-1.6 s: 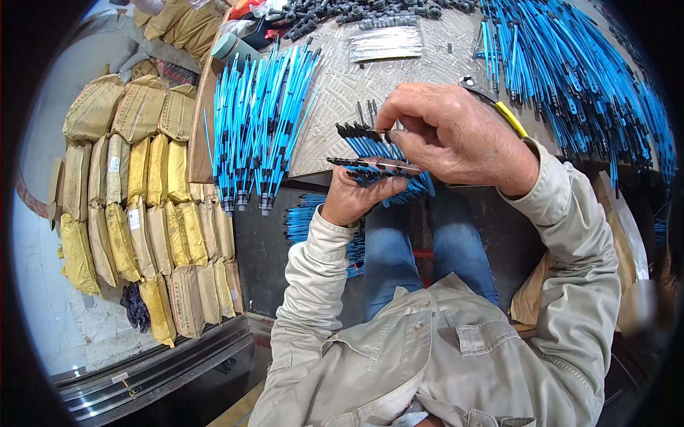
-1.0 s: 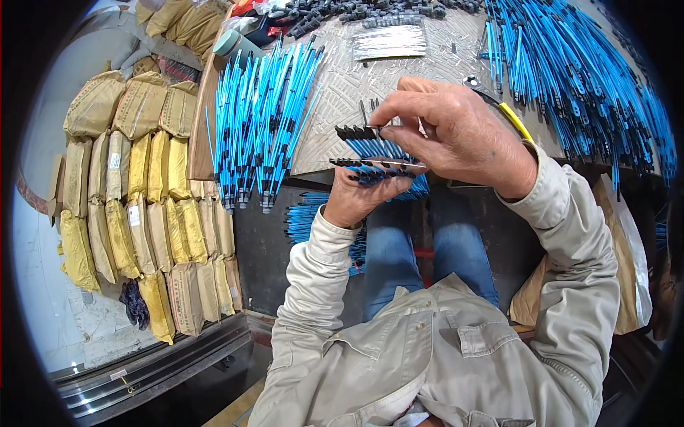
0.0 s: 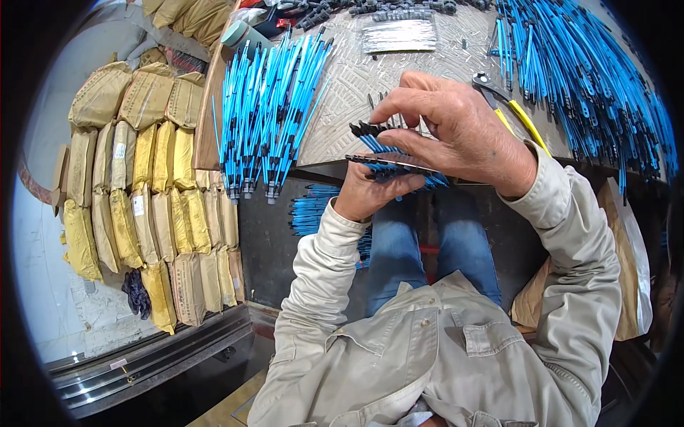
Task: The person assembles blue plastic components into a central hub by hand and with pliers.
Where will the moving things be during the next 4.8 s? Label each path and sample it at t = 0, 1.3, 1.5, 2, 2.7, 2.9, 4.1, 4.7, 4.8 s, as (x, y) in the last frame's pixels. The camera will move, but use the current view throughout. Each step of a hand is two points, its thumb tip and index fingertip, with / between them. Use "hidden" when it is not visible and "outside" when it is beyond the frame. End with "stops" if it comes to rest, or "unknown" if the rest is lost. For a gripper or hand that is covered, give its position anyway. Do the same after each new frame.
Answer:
bundle of blue plastic ribs: (391, 158) (403, 160) (407, 147) (412, 153) (413, 183) (413, 190) (415, 183) stops
thin metal wire: hidden hidden (393, 127) (404, 133) (411, 172) (403, 170) (420, 184) (426, 206) (426, 205)
left hand: (418, 185)/(419, 164) (431, 189)/(436, 164) (433, 188)/(441, 168) (432, 197)/(443, 175) (418, 214)/(438, 184) (404, 215)/(425, 181) (398, 206)/(426, 136) (395, 189)/(431, 137) (395, 187)/(430, 136)
right hand: (392, 137)/(388, 120) (399, 134)/(410, 118) (451, 138)/(454, 126) (424, 150)/(397, 119) (409, 145)/(384, 109) (406, 138)/(382, 103) (402, 101)/(390, 90) (406, 30)/(406, 26) (411, 30)/(409, 26)

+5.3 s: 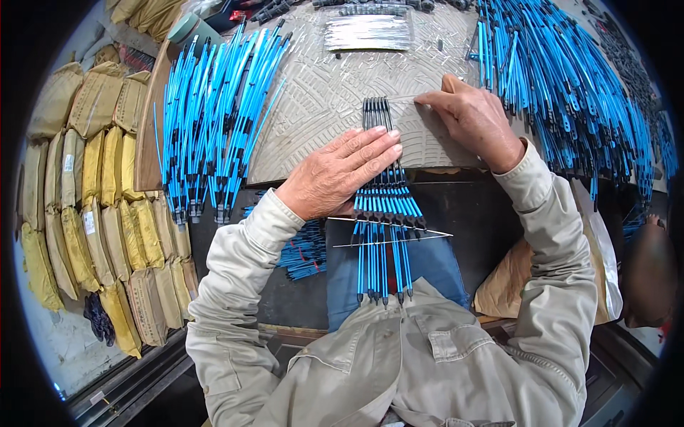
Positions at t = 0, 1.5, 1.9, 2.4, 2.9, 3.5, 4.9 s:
bundle of blue plastic ribs: (383, 199) (390, 199) (390, 200) (391, 195) (382, 211) (392, 200) (435, 269)
thin metal wire: (390, 225) (407, 223) (407, 224) (405, 184) hidden hidden hidden
thin metal wire: (404, 98) (391, 96) (380, 97) (379, 100) hidden hidden hidden
left hand: (358, 191)/(397, 149) (362, 195)/(400, 146) (364, 199)/(403, 147) (382, 205)/(408, 146) (397, 192)/(405, 129) (407, 200)/(401, 134) (438, 281)/(443, 264)
right hand: (439, 107)/(425, 97) (411, 92)/(408, 90) (403, 93)/(400, 87) (431, 94)/(433, 91) (381, 240)/(388, 215) (389, 191)/(391, 181) (432, 256)/(417, 246)

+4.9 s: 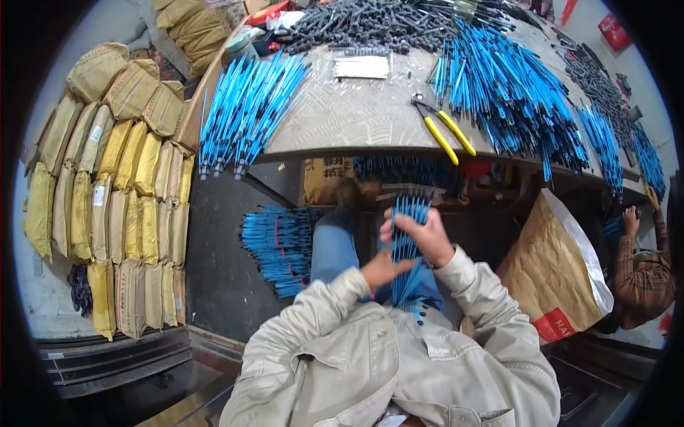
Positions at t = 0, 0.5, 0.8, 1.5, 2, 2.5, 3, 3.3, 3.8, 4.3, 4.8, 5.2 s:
bundle of blue plastic ribs: (407, 243) (414, 236) (422, 229) (410, 254) (403, 271) (404, 261) (407, 257) (411, 259) (403, 266) (405, 268) (399, 273) (403, 276)
gray plastic hub: hidden hidden hidden (371, 206) (369, 232) (377, 219) (386, 215) (390, 217) (381, 224) (379, 228) (373, 236) (373, 246)
left hand: (413, 264)/(417, 252) (398, 81)/(397, 72) (405, 56)/(412, 44) (359, 199)/(366, 189) (354, 230)/(362, 218) (375, 230)/(371, 210) (388, 232)/(378, 207) (391, 234)/(382, 209) (387, 238)/(375, 213) (380, 242)/(374, 218) (372, 249)/(369, 224) (367, 259)/(372, 233)
right hand: (400, 215)/(389, 212) (404, 227)/(395, 225) (410, 224)/(408, 220) (400, 247)/(390, 242) (391, 267)/(380, 257) (393, 255)/(383, 231) (394, 251)/(388, 242) (396, 252)/(390, 245) (391, 258)/(385, 246) (392, 259)/(393, 232) (384, 266)/(388, 243) (391, 266)/(389, 243)

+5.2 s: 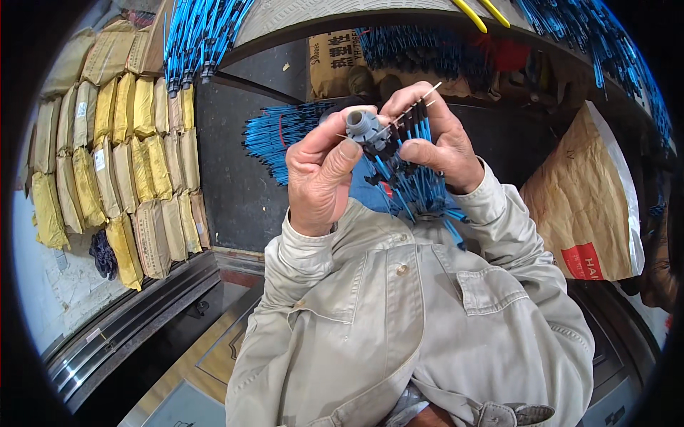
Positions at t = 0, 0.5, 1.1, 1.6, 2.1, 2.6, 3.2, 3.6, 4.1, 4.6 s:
bundle of blue plastic ribs: (411, 171) (409, 175) (412, 180) (413, 185) (443, 183) (413, 157) (408, 152) (403, 149) (403, 158) (394, 152)
gray plastic hub: (364, 128) (364, 139) (366, 157) (368, 167) (418, 155) (382, 112) (357, 108) (351, 108) (359, 122) (343, 126)
left hand: (353, 146)/(364, 111) (356, 158)/(366, 121) (351, 172)/(378, 139) (353, 182)/(372, 150) (395, 168)/(424, 122) (390, 139)/(381, 93) (364, 121)/(351, 90) (359, 123)/(347, 91) (379, 145)/(363, 104) (361, 139)/(344, 105)
right hand: (393, 156)/(390, 124) (396, 160)/(393, 137) (398, 172)/(385, 149) (402, 193)/(398, 170) (421, 206)/(426, 174) (380, 143)/(405, 133) (380, 134)/(387, 120) (386, 126)/(382, 108) (384, 152)/(377, 113) (394, 138)/(385, 116)

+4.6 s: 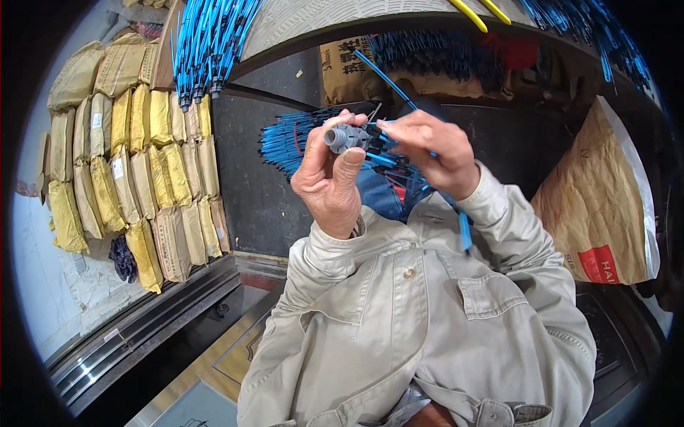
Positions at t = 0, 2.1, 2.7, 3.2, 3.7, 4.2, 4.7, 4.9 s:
bundle of blue plastic ribs: (398, 162) (412, 168) (344, 167) (310, 204) (305, 203) (303, 196) (305, 191) (304, 197)
gray plastic hub: (345, 139) (362, 152) (261, 162) (279, 185) (283, 185) (281, 179) stops
yellow-handled pliers: (476, 9) (476, 9) (476, 9) outside (322, 149) (331, 140) (311, 126) (331, 127)
left hand: (362, 152)/(347, 117) (399, 145)/(376, 130) (300, 143)/(276, 138) (307, 171)/(281, 165) (304, 178)/(273, 170) (305, 178)/(274, 164) (307, 170)/(276, 160) (307, 173)/(272, 154)
right hand: (399, 147)/(387, 127) (415, 166)/(424, 161) (436, 22)/(440, 17) (437, 6)/outside (365, 128)/(327, 114) (350, 122)/(321, 107) (331, 86)/(302, 93) (362, 121)/(340, 106)

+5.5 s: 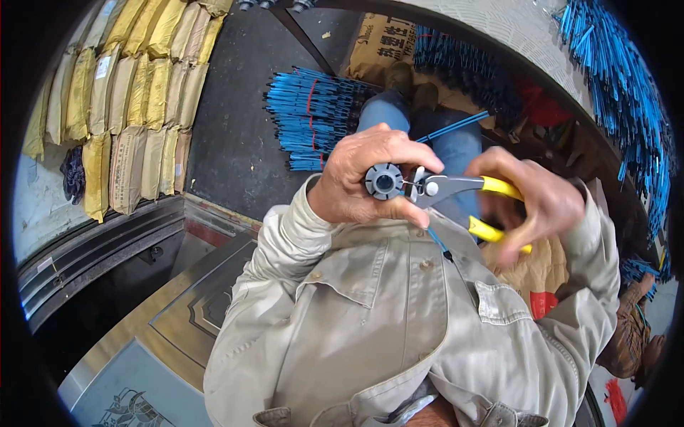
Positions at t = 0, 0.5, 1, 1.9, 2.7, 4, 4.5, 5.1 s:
bundle of blue plastic ribs: (406, 197) (418, 195) (427, 193) (415, 179) (405, 185) (408, 175) (410, 171) (399, 179)
gray plastic hub: (384, 181) (395, 173) (405, 172) (392, 157) (400, 160) (360, 159) (354, 156) (354, 154)
yellow-handled pliers: (468, 201) (477, 204) (483, 205) (472, 164) (476, 198) (496, 126) (477, 139) (454, 154)
left hand: (419, 243)/(434, 164) (426, 240)/(445, 165) (431, 239)/(452, 167) (434, 206)/(437, 140) (421, 229)/(439, 138) (411, 157)/(401, 142) (410, 158)/(394, 142) (410, 170)/(394, 140)
right hand: (488, 225)/(480, 192) (521, 258)/(478, 214) (515, 258)/(478, 216) (493, 168)/(492, 150) (498, 244)/(493, 231) (434, 165)/(434, 155) (477, 112)/(472, 102) (474, 167)/(479, 135)

